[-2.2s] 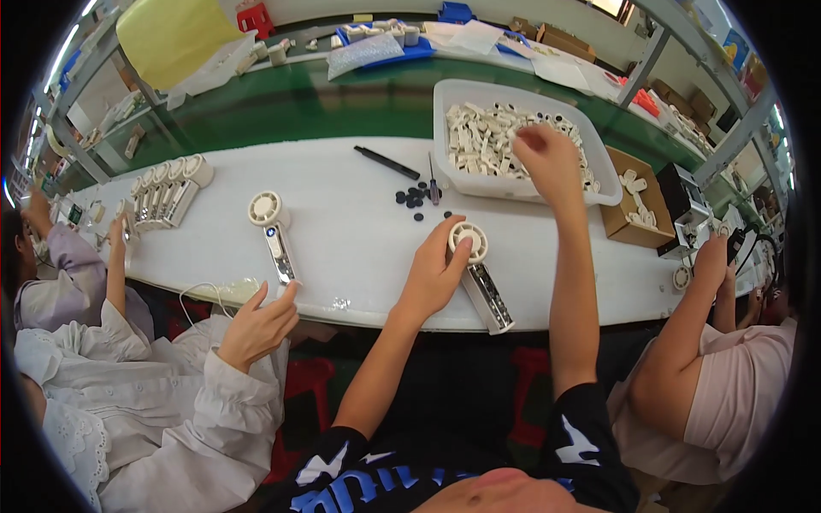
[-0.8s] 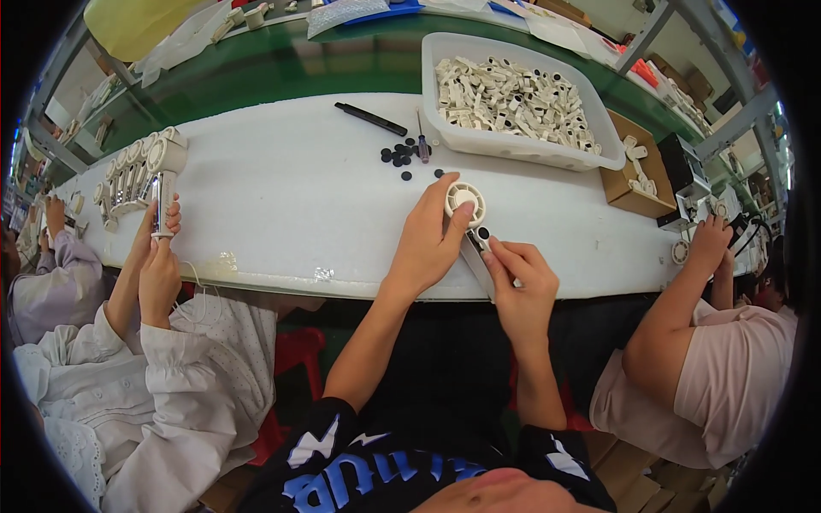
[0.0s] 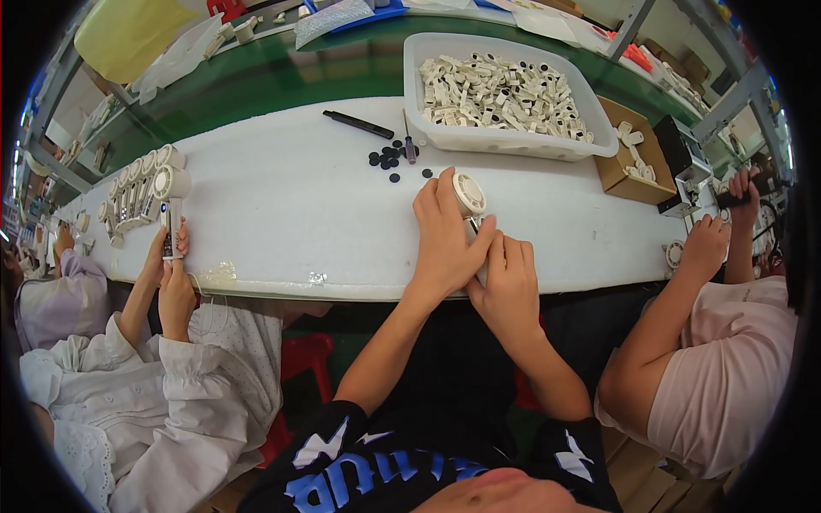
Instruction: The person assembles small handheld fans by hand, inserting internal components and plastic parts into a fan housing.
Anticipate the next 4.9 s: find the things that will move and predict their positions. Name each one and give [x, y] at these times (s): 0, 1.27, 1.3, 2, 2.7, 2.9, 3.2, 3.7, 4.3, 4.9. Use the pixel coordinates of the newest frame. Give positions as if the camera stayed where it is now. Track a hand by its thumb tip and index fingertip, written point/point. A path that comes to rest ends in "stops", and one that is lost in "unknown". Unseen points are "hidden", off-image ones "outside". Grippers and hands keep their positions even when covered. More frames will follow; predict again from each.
white handheld fan: [472, 221] [482, 223] [482, 223] [425, 266] [264, 202] [161, 214] stops
small white cover with black button: [481, 224] hidden hidden [428, 286] [288, 231] [252, 215] [252, 215] hidden hidden hidden
small white cover with black button: hidden hidden hidden hidden hidden hidden [484, 73] [533, 240] stops
left hand: [485, 227]/[448, 173] [490, 229]/[460, 174] [488, 229]/[458, 174] [432, 286]/[375, 223] [324, 207]/[288, 168] [372, 232]/[351, 201] [365, 235]/[348, 209] [365, 238]/[356, 213] [335, 274]/[328, 275] [335, 275]/[330, 269]
right hand: [471, 265]/[489, 231] [470, 269]/[494, 242] [470, 267]/[494, 240] [443, 304]/[458, 268] [505, 100]/[497, 88] [485, 98]/[477, 90] [467, 79]/[477, 69] [537, 244]/[549, 237] [530, 246]/[542, 244] unknown

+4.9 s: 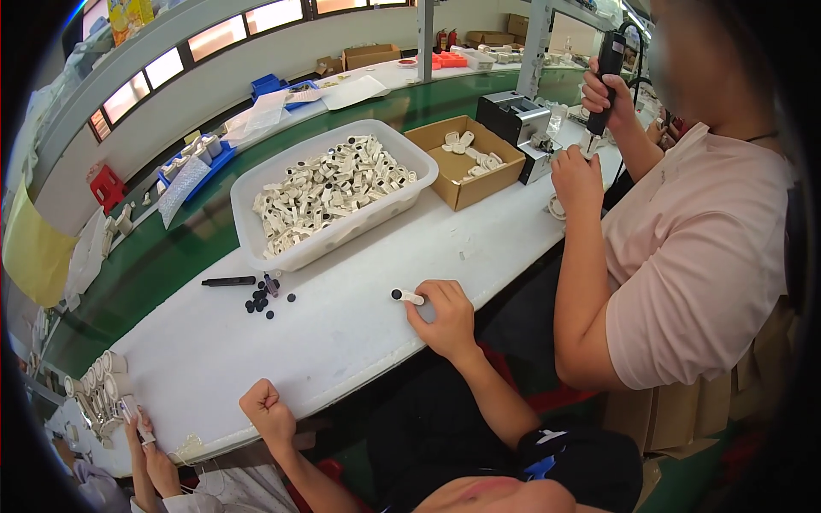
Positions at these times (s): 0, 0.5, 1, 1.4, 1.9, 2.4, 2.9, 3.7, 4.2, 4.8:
white handheld fan: hidden hidden [437, 252] [431, 266] [329, 354] [327, 350] [335, 342] [323, 349] [283, 374] [163, 382]
small white cover with black button: [408, 296] [407, 297] [397, 405] [395, 376] [358, 341] [363, 336] [373, 329] [374, 335] hidden hidden
left hand: [273, 409]/[265, 405] [274, 407]/[265, 405] [350, 308]/[338, 269] [418, 264]/[405, 217] [345, 356]/[306, 312] [355, 348]/[309, 306] [375, 324]/[315, 303] [359, 327]/[307, 300] [329, 371]/[250, 338] [202, 357]/[163, 338]

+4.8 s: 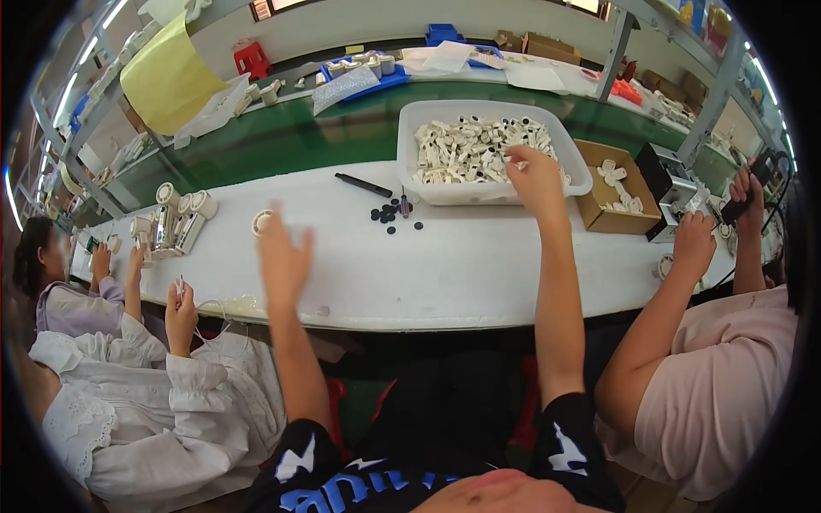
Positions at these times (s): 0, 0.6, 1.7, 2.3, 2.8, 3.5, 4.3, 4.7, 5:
white handheld fan: [263, 236] [183, 231] [183, 231] [183, 231] [183, 231] hidden hidden hidden hidden
white handheld fan: hidden hidden hidden hidden [579, 261] [465, 274] [425, 278] [428, 276] [446, 276]
small white cover with black button: hidden [448, 243] [434, 238] [430, 243] [429, 345] [499, 330] [446, 284] [448, 280] [464, 275]
left hand: [308, 233]/[279, 201] [401, 273]/[389, 247] [390, 275]/[387, 252] [364, 293]/[365, 287] [386, 281]/[380, 277] [454, 269]/[443, 217] [424, 279]/[412, 242] [433, 273]/[418, 235] [453, 261]/[428, 226]
right hand: [507, 166]/[508, 151] [443, 241]/[445, 235] [428, 256]/[422, 229] [431, 255]/[431, 235] [432, 358]/[427, 337] [496, 344]/[507, 333] [452, 296]/[453, 285] [455, 300]/[458, 279] [460, 320]/[477, 284]

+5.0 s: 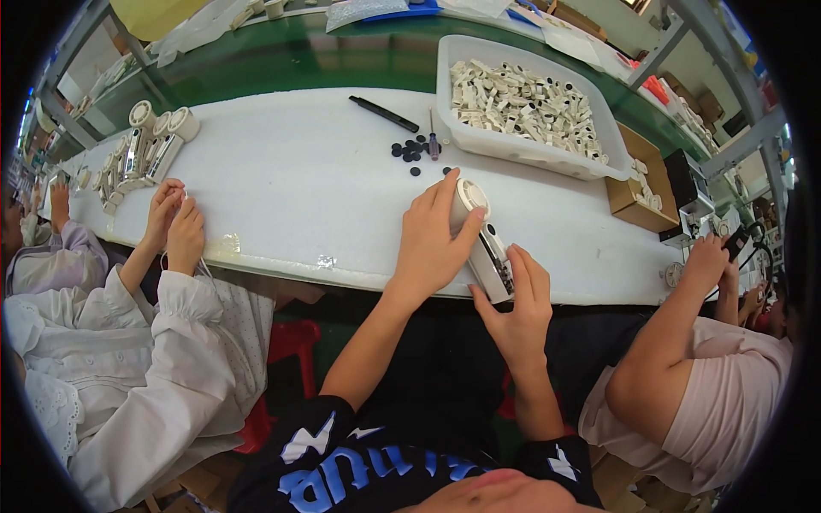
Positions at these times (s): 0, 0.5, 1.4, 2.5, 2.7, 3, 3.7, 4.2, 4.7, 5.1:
white handheld fan: [482, 240] [489, 230] [498, 227] [486, 240] [485, 238] [461, 236] [152, 164] stops
small white cover with black button: [494, 239] [491, 236] [489, 235] [458, 260] [457, 258] [411, 233] [275, 180] hidden hidden hidden
left hand: [482, 221]/[457, 174] [499, 236]/[455, 176] [487, 238]/[455, 179] [459, 265]/[435, 190] [458, 262]/[425, 185] [459, 234]/[413, 162] [457, 101]/[450, 83] [459, 102]/[458, 91] [456, 105]/[457, 89] [463, 97]/[464, 78]
right hand: [479, 288]/[507, 252] [482, 280]/[504, 255] [483, 280]/[502, 251] [470, 272]/[488, 246] [466, 277]/[489, 247] [431, 281]/[459, 246] [532, 254]/[535, 243] [530, 258]/[531, 237] [433, 351]/[431, 306] [448, 345]/[463, 312]

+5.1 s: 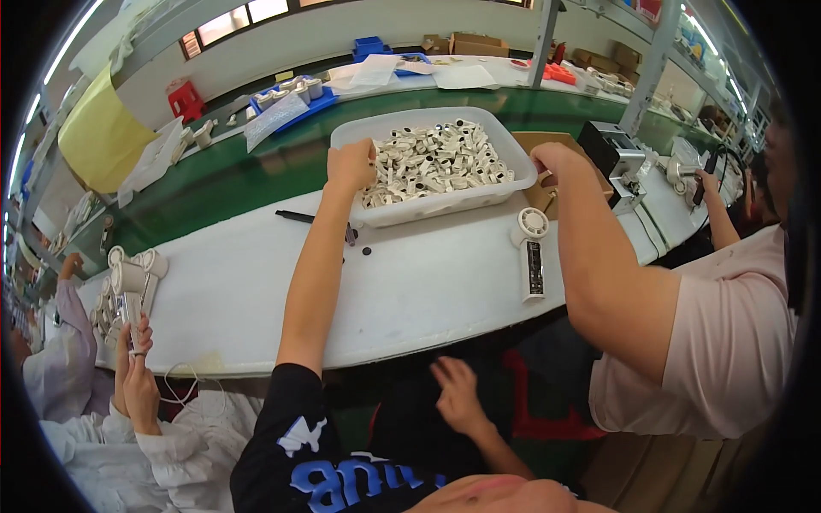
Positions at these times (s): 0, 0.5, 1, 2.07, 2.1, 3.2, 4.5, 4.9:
white handheld fan: [531, 251] [531, 251] [531, 251] [399, 291] [400, 293] [412, 293] [420, 290] [420, 290]
small white cover with black button: hidden [491, 268] [512, 321] [477, 287] [471, 286] [427, 294] stops
left hand: [368, 179]/[363, 162] [488, 272]/[484, 249] [502, 286]/[497, 270] [384, 285]/[362, 258] [385, 285]/[362, 258] [405, 284]/[377, 255] [431, 288]/[383, 249] [432, 291]/[385, 253]
right hand: [433, 398]/[437, 365] [465, 379]/[472, 354] [512, 336]/[520, 320] [475, 295]/[480, 284] [471, 296]/[476, 285] [431, 319]/[437, 289] [428, 332]/[440, 297] [431, 333]/[443, 299]

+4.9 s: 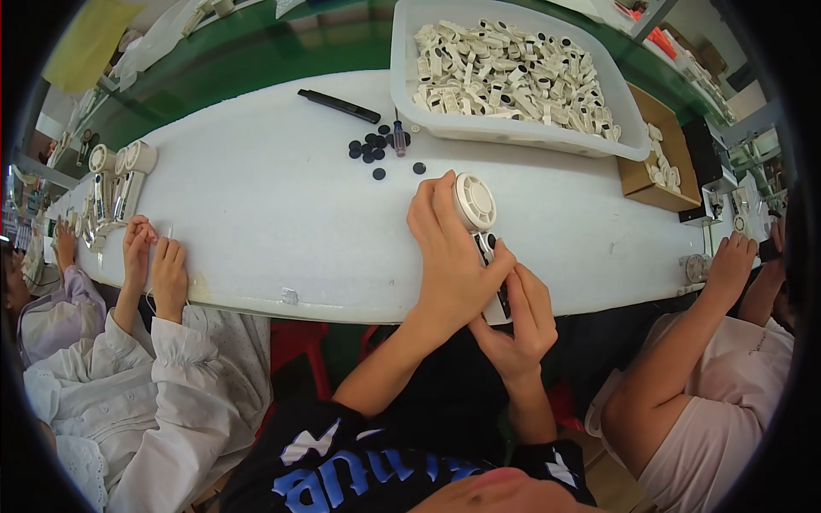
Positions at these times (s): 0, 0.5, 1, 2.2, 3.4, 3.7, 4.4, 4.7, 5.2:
white handheld fan: [482, 241] [479, 245] [478, 241] [432, 312] [423, 346] [424, 341] [421, 347] [417, 347] [382, 288]
small white cover with black button: [493, 245] [490, 245] [488, 242] [448, 328] [436, 327] [434, 327] [431, 329] [430, 330] [394, 335]
left hand: [494, 244]/[449, 177] [483, 231]/[441, 172] [486, 233]/[445, 173] [436, 326]/[397, 271] [431, 342]/[413, 326] [416, 335]/[399, 319] [419, 346]/[407, 320] [405, 356]/[394, 324] [391, 287]/[348, 210]
right hand: [477, 294]/[509, 263] [473, 295]/[506, 261] [474, 293]/[503, 260] [452, 342]/[468, 301] [448, 296]/[422, 307] [461, 304]/[432, 307] [458, 309]/[427, 314] [469, 322]/[442, 324] [396, 381]/[424, 349]

